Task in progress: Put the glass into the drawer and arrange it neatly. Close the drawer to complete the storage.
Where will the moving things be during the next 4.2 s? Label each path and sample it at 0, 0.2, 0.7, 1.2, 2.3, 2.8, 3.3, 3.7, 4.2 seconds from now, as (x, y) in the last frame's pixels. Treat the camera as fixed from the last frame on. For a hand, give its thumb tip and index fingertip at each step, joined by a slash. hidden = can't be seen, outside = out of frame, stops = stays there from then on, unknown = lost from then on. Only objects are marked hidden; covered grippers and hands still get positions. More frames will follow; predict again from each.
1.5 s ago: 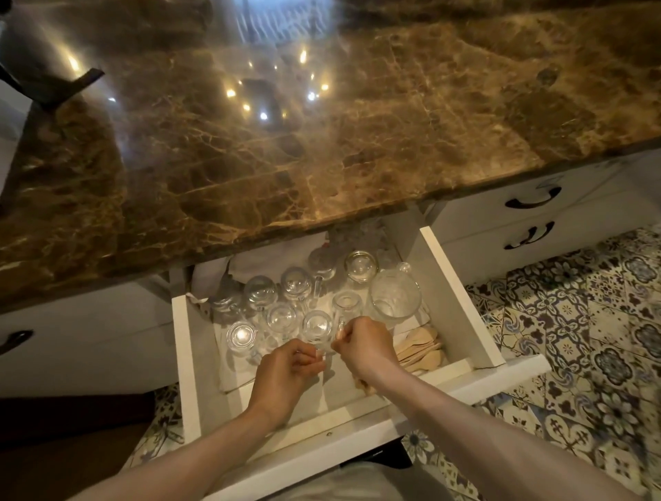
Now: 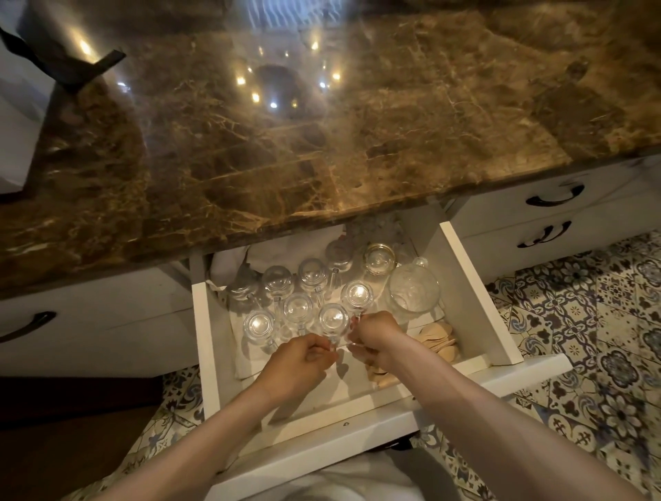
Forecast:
white drawer with black handle: (351, 339) (351, 339) (351, 339) (351, 339) (346, 345) (346, 322) (346, 303) (349, 281) (338, 266)
left hand: (335, 352)/(337, 348) (332, 345)/(334, 334) (278, 174)/(268, 159) (273, 177)/(250, 148) (268, 176)/(248, 151) (263, 170)/(248, 150) (260, 169)/(250, 149) stops
right hand: (351, 338)/(351, 330) (359, 335)/(351, 324) (348, 319)/(342, 315) (423, 372)/(395, 382) (405, 425)/(393, 413) unknown

